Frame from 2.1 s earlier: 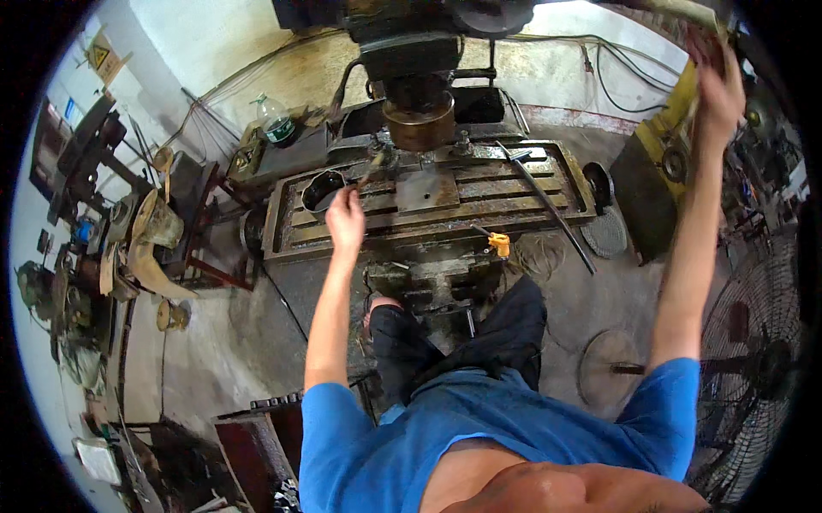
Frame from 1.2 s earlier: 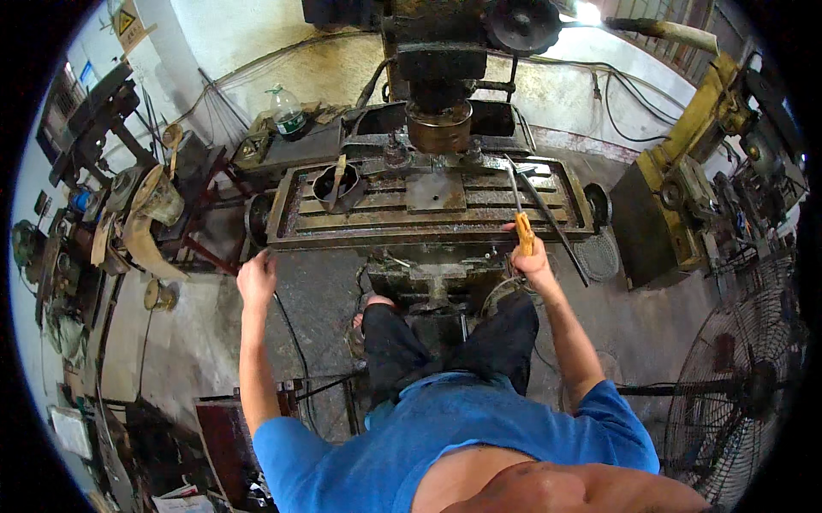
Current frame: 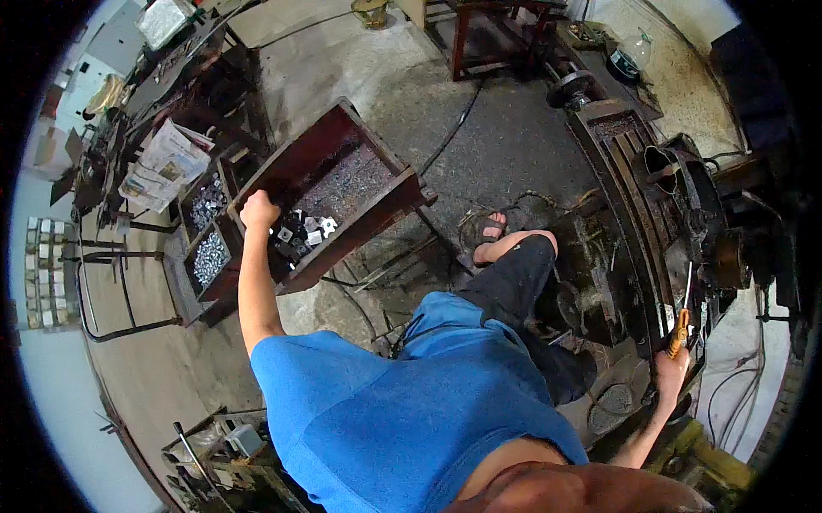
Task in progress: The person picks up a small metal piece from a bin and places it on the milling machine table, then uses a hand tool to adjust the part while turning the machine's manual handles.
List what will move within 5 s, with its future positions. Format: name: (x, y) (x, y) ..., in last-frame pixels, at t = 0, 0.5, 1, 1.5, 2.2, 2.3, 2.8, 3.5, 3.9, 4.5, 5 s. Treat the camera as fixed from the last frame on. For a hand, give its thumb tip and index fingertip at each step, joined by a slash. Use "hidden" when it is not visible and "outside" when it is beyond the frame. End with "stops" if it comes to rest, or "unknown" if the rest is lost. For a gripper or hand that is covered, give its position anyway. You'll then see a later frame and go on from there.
yellow air blow gun: (681, 326) (657, 328) (547, 261) (602, 263) (694, 363) (671, 350) (643, 346) stops
small metal block: hidden hidden (376, 126) (557, 156) (678, 258) (677, 255) (682, 261) (685, 252) stops
left hand: (273, 203)/(266, 199) (285, 207)/(281, 199) (383, 127)/(381, 107) (563, 169)/(564, 142) (671, 257)/(684, 248) (666, 253)/(678, 251) (679, 263)/(684, 257) (681, 256)/(684, 242) stops
right hand: (666, 353)/(668, 354) (645, 356)/(650, 353) (557, 300)/(561, 280) (600, 308)/(603, 298) (671, 365)/(680, 348) (656, 360)/(663, 344) (623, 376)/(628, 368) unknown

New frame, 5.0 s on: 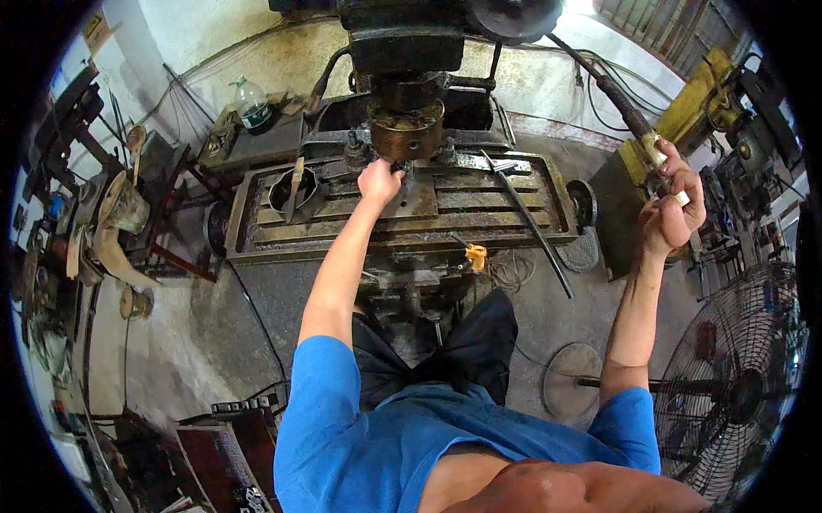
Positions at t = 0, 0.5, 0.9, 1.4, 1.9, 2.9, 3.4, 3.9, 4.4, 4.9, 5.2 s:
yellow air blow gun: (475, 256) (475, 256) (475, 256) (475, 256) (475, 256) (475, 256) (479, 251) (451, 225) (458, 210) (507, 226) (479, 241)
milling machine feed lever: (629, 113) (625, 139) (601, 146) (602, 147) (613, 116) (672, 34) (741, 56) stops
small metal block: hidden hidden hidden hidden (171, 449) (323, 237) (296, 260) (303, 268) (312, 266) (392, 176) (394, 191)
left hand: (403, 172)/(390, 170) (276, 274)/(271, 258) (209, 487)/(202, 486) (254, 512)/(250, 510) (180, 448)/(171, 444) (330, 246)/(318, 228) (312, 256)/(304, 254) (297, 263)/(297, 270) (316, 261)/(316, 263) (402, 186)/(388, 183) (396, 198)/(390, 185)
right hand: (669, 197)/(671, 191) (658, 193)/(652, 167) (661, 181)/(658, 157) (659, 182)/(652, 162) (659, 189)/(657, 185) (728, 103)/(737, 87) (471, 269)/(469, 266) (471, 256)/(478, 244) (469, 239)/(478, 234) (516, 259)/(505, 247) (487, 258)/(479, 246)

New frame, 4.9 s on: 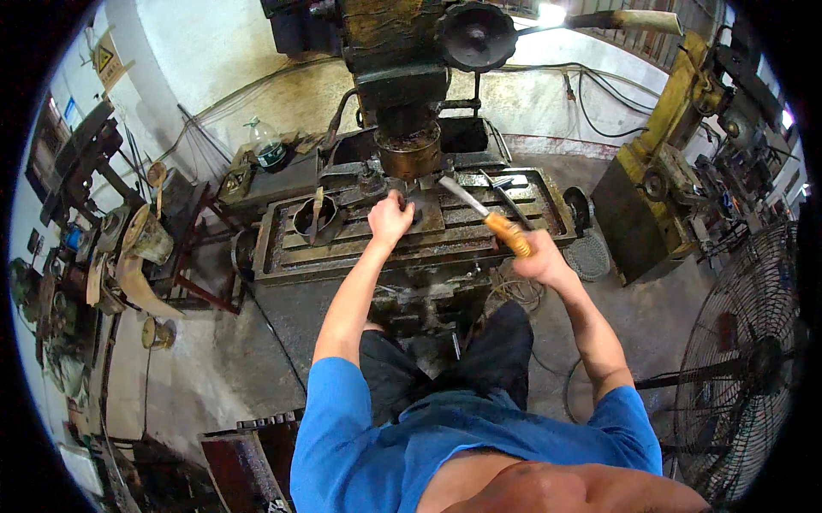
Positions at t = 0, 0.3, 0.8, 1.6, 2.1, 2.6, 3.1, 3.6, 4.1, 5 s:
yellow air blow gun: (503, 230) (484, 250) (481, 267) stops
wooden-handled brush: (316, 212) (316, 212) (316, 212) (316, 212) (316, 212) (316, 212) (315, 210) (307, 223) (285, 235) (394, 196)
milling machine feed lever: (610, 21) (610, 21) (610, 21) (578, 99) (583, 98) (581, 109) (580, 97) (587, 98) (591, 100) (591, 105)
left hand: (411, 208)/(398, 206) (407, 220)/(400, 208) (416, 200)/(411, 193) (414, 198)/(397, 202) (413, 198)/(395, 203) (412, 199)/(396, 197) (319, 234)/(308, 220) (296, 228)/(295, 226) (267, 249)/(269, 248) (385, 199)/(385, 201)
right hand: (516, 260)/(505, 250) (493, 266)/(485, 256) (520, 275)/(513, 260) (649, 159)/(648, 147) (642, 159)/(645, 149) (633, 175)/(636, 163) (638, 162)/(638, 152) (638, 159)/(638, 149) (636, 159)/(636, 148) (633, 171)/(636, 165)

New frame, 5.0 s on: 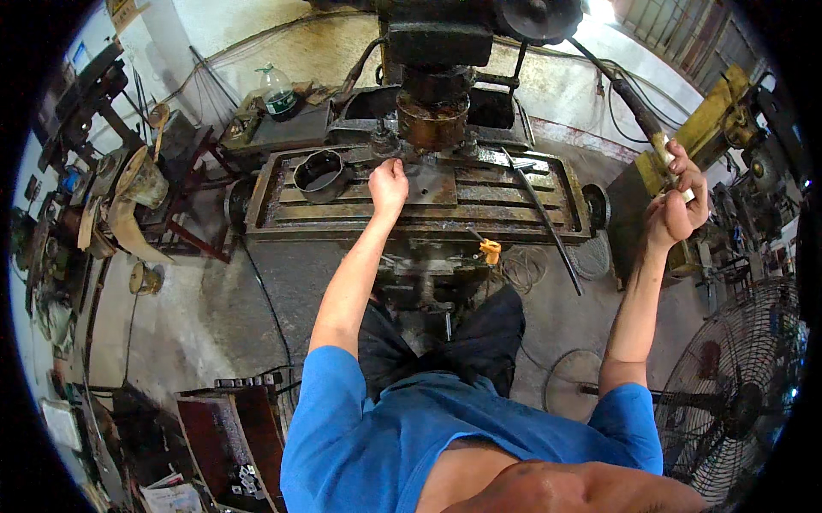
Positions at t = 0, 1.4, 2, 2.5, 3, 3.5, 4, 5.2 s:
yellow air blow gun: (489, 249) (489, 249) (489, 249) (489, 249) (489, 249) (490, 243) (483, 252) (454, 199)
wooden-handled brush: (408, 160) (321, 172) stops
milling machine feed lever: (640, 110) (602, 141) (618, 152) (624, 103) (707, 70) (761, 102) stops
small metal block: hidden hidden hidden hidden hidden (249, 290) (259, 300) (272, 301)
left hand: (399, 162)/(398, 165) (266, 247)/(248, 233) (236, 484)/(232, 487) (241, 490)/(235, 486) (151, 393)/(158, 379) (236, 284)/(243, 286) (255, 299)/(257, 292) (289, 295)/(280, 298)
right hand: (675, 191)/(678, 185) (643, 197)/(643, 187) (688, 158)/(677, 148) (695, 151)/(689, 131) (735, 129)/(740, 111) (496, 264)/(492, 256) (481, 280)/(475, 250) (469, 224)/(473, 216)

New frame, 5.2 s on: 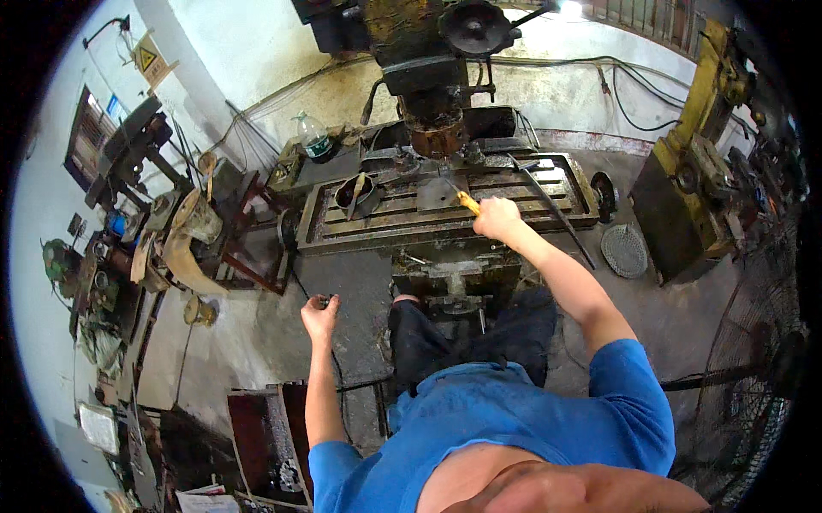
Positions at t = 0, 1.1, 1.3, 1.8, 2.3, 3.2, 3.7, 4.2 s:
yellow air blow gun: (467, 201) (504, 234) (506, 242) stops
milling machine feed lever: (546, 9) (546, 9) (546, 9) (546, 9) (511, 60) (540, 61) (551, 76) (578, 96)
small metal block: (321, 303) (438, 194) (439, 189) (443, 176) (443, 176) (442, 175) (441, 174) hidden
left hand: (335, 297)/(328, 301) (437, 201)/(434, 188) (437, 194)/(436, 186) (443, 181)/(435, 178) (447, 180)/(431, 181) (444, 180)/(434, 179) (444, 179)/(433, 177) (302, 311)/(297, 299)
right hand: (483, 220)/(487, 215) (513, 246)/(510, 241) (520, 258)/(521, 252) (598, 150)/(592, 129) (644, 115)/(637, 106) (635, 107)/(634, 106) (624, 135)/(630, 132) (639, 140)/(633, 115)

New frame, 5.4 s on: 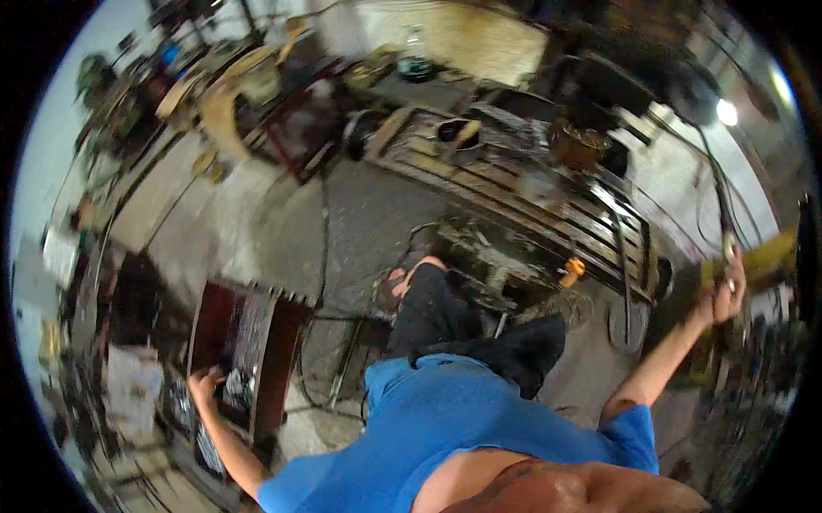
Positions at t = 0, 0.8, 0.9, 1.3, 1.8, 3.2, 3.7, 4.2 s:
yellow air blow gun: (572, 269) (572, 269) (572, 269) (572, 269) (619, 267) (567, 269) stops
milling machine feed lever: (726, 215) (764, 184) (774, 177) (786, 168) (786, 168) (786, 168) (786, 168) (749, 191)
small metal block: hidden (391, 175) (393, 173) (354, 191) (357, 202) (542, 180) (548, 175) (544, 170)
left hand: (214, 371)/(211, 363) (385, 162)/(391, 164) (386, 164)/(390, 166) (347, 180)/(354, 185) (353, 189)/(358, 196) (536, 186)/(540, 178) (547, 178)/(541, 170) (546, 177)/(530, 168)
right hand: (728, 279)/(732, 262) (792, 236)/(789, 222) unknown

